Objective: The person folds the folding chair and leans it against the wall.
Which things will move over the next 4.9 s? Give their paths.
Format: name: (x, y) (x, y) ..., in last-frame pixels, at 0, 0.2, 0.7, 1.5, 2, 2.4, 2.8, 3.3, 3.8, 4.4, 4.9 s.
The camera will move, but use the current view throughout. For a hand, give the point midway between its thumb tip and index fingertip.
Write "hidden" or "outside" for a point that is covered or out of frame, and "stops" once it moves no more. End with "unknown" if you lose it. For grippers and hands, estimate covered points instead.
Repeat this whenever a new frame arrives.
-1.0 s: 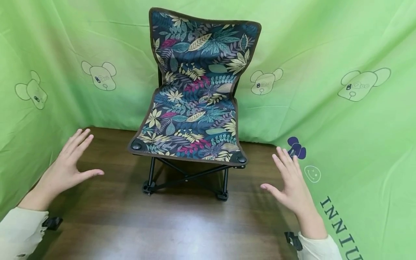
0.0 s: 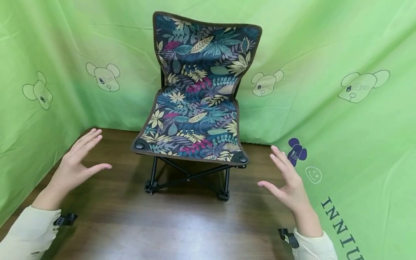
left hand: (116, 152) (116, 152) (122, 151) (135, 150) (147, 148) (154, 149) (154, 147) (156, 147) (157, 143) (158, 138) (160, 136)
right hand: (277, 170) (275, 171) (269, 169) (259, 166) (252, 165) (249, 165) (248, 164) (248, 161) (246, 159) (245, 153) (244, 151)

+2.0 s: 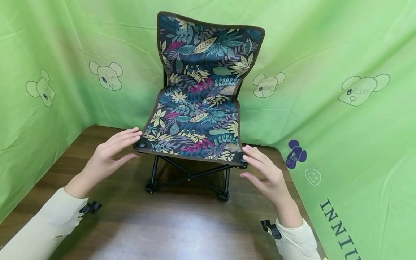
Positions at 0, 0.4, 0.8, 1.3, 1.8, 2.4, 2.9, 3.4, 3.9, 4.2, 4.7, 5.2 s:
leaf-patterned folding chair: (200, 104) (200, 104) (200, 104) (201, 105) (200, 105) (200, 103) (200, 103) (199, 102) (198, 102) (197, 102) (197, 95) (193, 93)
left hand: (149, 147) (156, 148) (156, 146) (158, 145) (160, 142) (160, 137) (162, 135) (163, 132) (162, 130) (162, 129) (163, 113) (159, 108)
right hand: (254, 166) (250, 166) (249, 164) (249, 161) (247, 159) (247, 153) (246, 151) (245, 148) (241, 147) (237, 147) (235, 134) (226, 129)

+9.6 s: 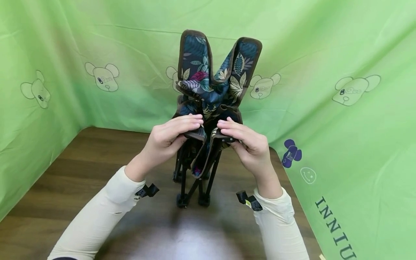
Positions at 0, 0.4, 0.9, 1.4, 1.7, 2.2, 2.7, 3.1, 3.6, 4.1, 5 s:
left hand: (206, 128) (209, 128) (203, 129) (191, 130) (182, 136) (177, 149) (182, 170) (188, 179) (194, 180) stops
right hand: (234, 135) (234, 134) (236, 136) (247, 134) (256, 138) (263, 147) (250, 159) (242, 166) (226, 176) (223, 175) (222, 176)

